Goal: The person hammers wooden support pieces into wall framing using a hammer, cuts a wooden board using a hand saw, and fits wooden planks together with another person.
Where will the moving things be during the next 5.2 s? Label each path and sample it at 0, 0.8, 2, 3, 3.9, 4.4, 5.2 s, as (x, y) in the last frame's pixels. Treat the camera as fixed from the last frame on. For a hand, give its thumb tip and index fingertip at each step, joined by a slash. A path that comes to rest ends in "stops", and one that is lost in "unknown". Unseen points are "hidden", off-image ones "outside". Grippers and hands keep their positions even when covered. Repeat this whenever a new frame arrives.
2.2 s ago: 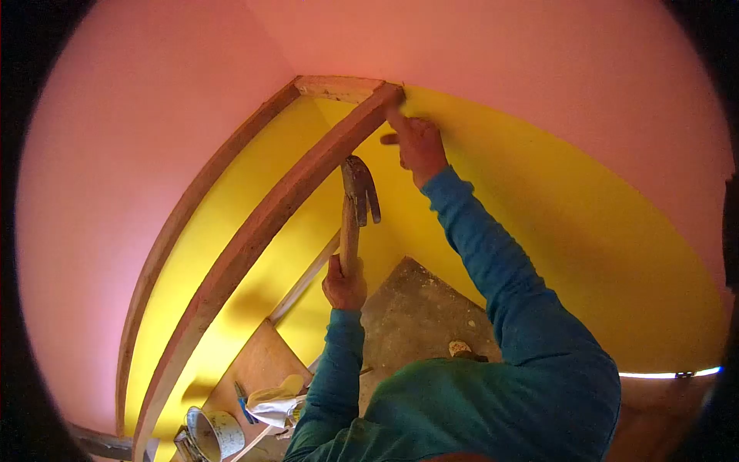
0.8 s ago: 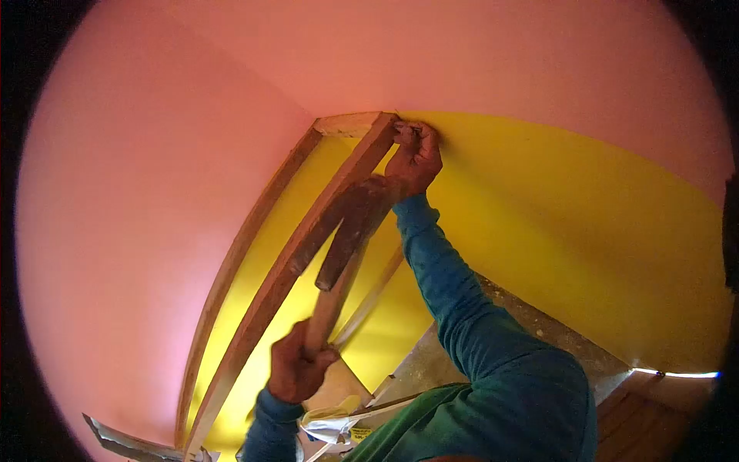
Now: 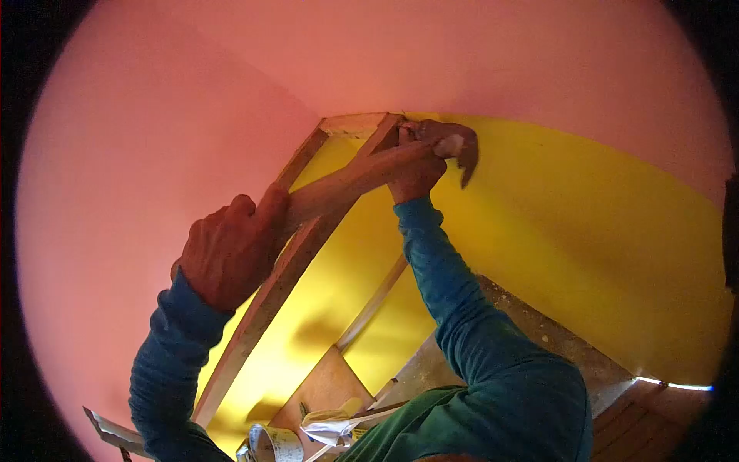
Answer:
claw hammer with wooden handle: (346, 185) (344, 279) (344, 303) (402, 387) (375, 299) (355, 227) (258, 360)
left hand: (276, 235)/(274, 205) (311, 341)/(293, 324) (358, 346)/(343, 347) (402, 417)/(396, 413) (369, 326)/(356, 320) (345, 240)/(334, 231) (274, 402)/(272, 392)
right hand: (402, 134)/(406, 124) (399, 131)/(403, 127) (395, 136)/(387, 134) (419, 136)/(407, 109) (330, 191)/(335, 207) (324, 194)/(326, 210) (323, 188)/(324, 187)

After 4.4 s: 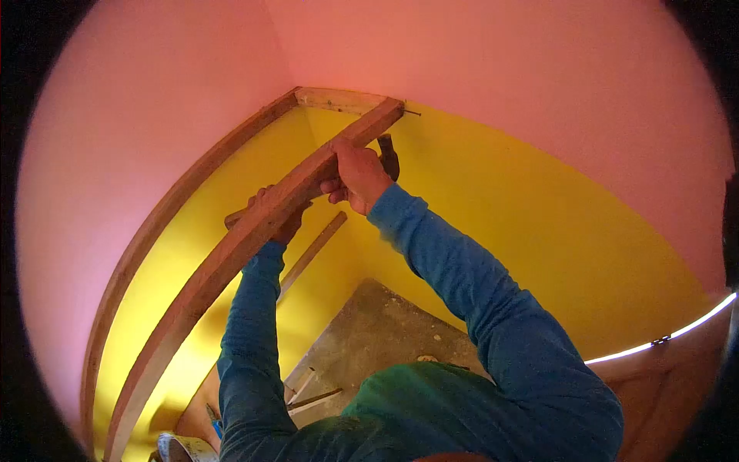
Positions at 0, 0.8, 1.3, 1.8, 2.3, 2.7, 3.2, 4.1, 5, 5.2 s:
claw hammer with wooden handle: (318, 191) (213, 325) (439, 128) (476, 114) (493, 156) (462, 131) (469, 159) (471, 111) (396, 111) (380, 85)
left hand: (304, 201)/(293, 191) (238, 381)/(228, 371) (390, 145)/(402, 111) (434, 131)/(444, 103) (444, 162)/(455, 133) (413, 136)/(424, 114) (416, 136)/(423, 116) (427, 111)/(439, 86) (374, 116)/(371, 93) (360, 92)/(359, 71)
right hand: (338, 140)/(326, 157) (331, 135)/(326, 137) (319, 132)/(326, 129) (314, 131)/(320, 126) (323, 130)/(328, 125) (323, 131)/(333, 126) (318, 132)/(331, 127) (317, 133)/(327, 128) (334, 134)/(337, 134) (336, 133)/(339, 136)

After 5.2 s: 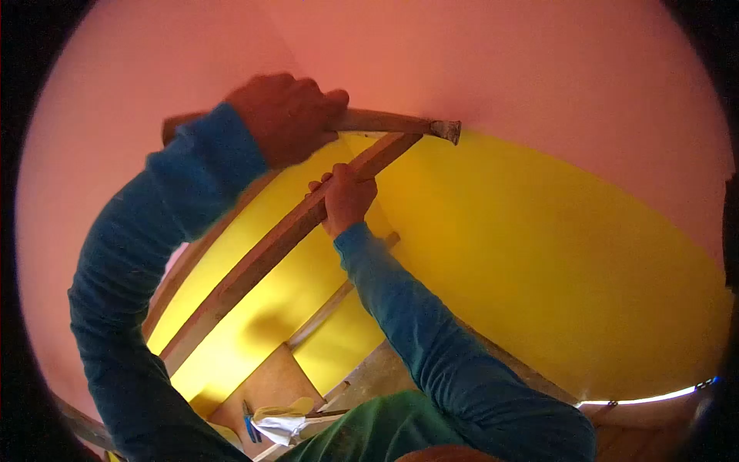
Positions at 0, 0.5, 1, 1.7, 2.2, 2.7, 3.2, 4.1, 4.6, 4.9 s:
claw hammer with wooden handle: (346, 120) (233, 135) (117, 327) outside outside outside outside outside outside outside
left hand: (326, 131)/(324, 111) (203, 187)/(187, 172) (151, 393)/(144, 382) outside outside outside outside outside outside outside
right hand: (338, 164)/(343, 166) (336, 165)/(344, 166) (369, 198)/(354, 204) outside/(230, 456) (186, 449)/(185, 447) (178, 454)/(178, 453) (185, 458)/(186, 457) (180, 455)/(182, 453) (166, 444)/(167, 442) (174, 452)/(174, 449)

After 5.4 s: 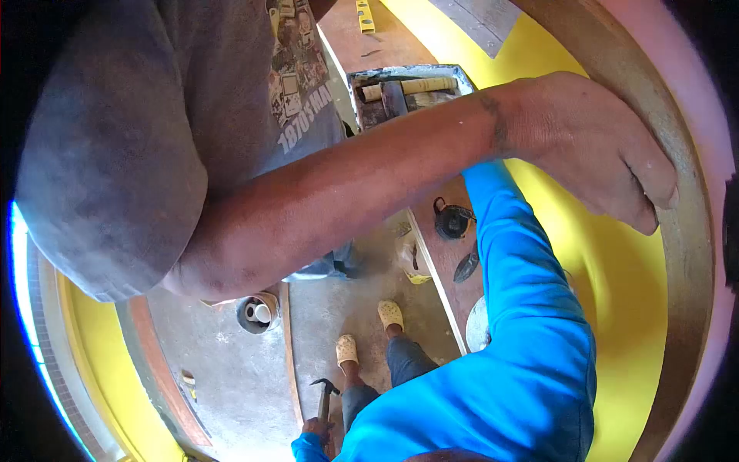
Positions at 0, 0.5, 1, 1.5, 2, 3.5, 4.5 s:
claw hammer with wooden handle: (323, 410) (316, 408) (305, 408) outside hidden hidden hidden
left hand: (332, 431)/(331, 425) (330, 420)/(323, 424) (311, 414)/(303, 408) outside unknown
right hand: (462, 131)/(465, 128) (471, 136)/(474, 131) (479, 340)/(476, 326) outside unknown

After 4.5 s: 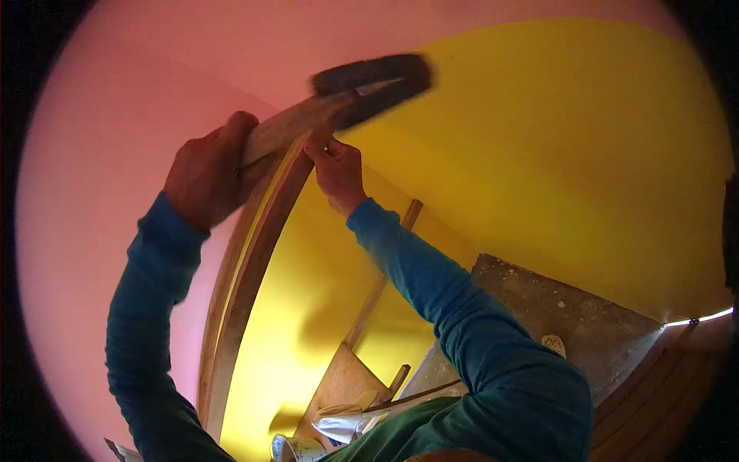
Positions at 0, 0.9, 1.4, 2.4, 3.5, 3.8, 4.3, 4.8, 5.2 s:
claw hammer with wooden handle: (303, 118) (234, 137) (261, 134) (270, 133) (281, 120) (277, 128) (281, 115) (293, 102) (296, 94)
left hand: (263, 146)/(253, 127) (240, 151)/(240, 152) (261, 144)/(259, 144) (267, 151)/(261, 147) (263, 143)/(258, 119) (264, 148)/(257, 129) (261, 143)/(254, 123) (272, 149)/(258, 125) (274, 147)/(260, 113)
right hand: (305, 142)/(305, 146) (307, 147)/(306, 146) (310, 145)/(311, 144) (304, 135)/(308, 140) (311, 131)/(314, 132) (304, 129)/(313, 129) (309, 127)/(313, 132) (304, 131)/(315, 131) (299, 132)/(314, 131)

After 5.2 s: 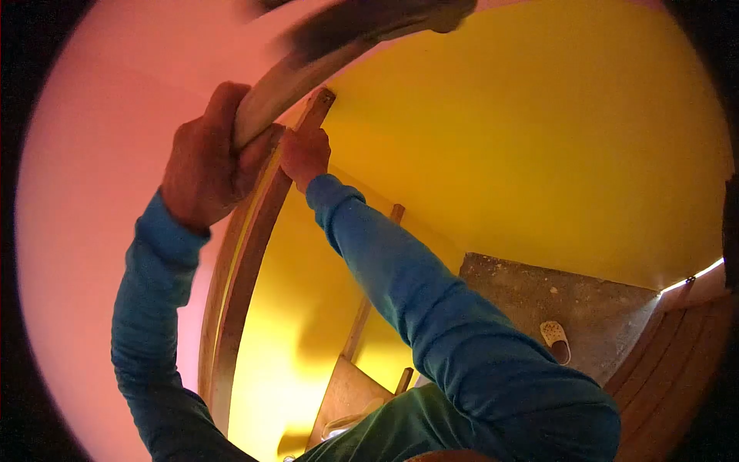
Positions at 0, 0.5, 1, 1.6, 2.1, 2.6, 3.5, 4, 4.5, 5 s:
claw hammer with wooden handle: (289, 81) (282, 118) (280, 107) (271, 113) (131, 194) (359, 456) outside outside outside (551, 459)
left hand: (268, 133)/(254, 100) (268, 142)/(257, 120) (268, 126)/(263, 103) (263, 139)/(257, 118) (137, 254)/(122, 230) outside outside outside (524, 454)/(527, 446) outside/(540, 458)
right hand: (282, 136)/(296, 135) (286, 133)/(297, 136) (284, 133)/(300, 129) (283, 139)/(291, 140) (289, 146)/(306, 155) (333, 101)/(317, 97) (424, 449)/(424, 444) outside outside outside

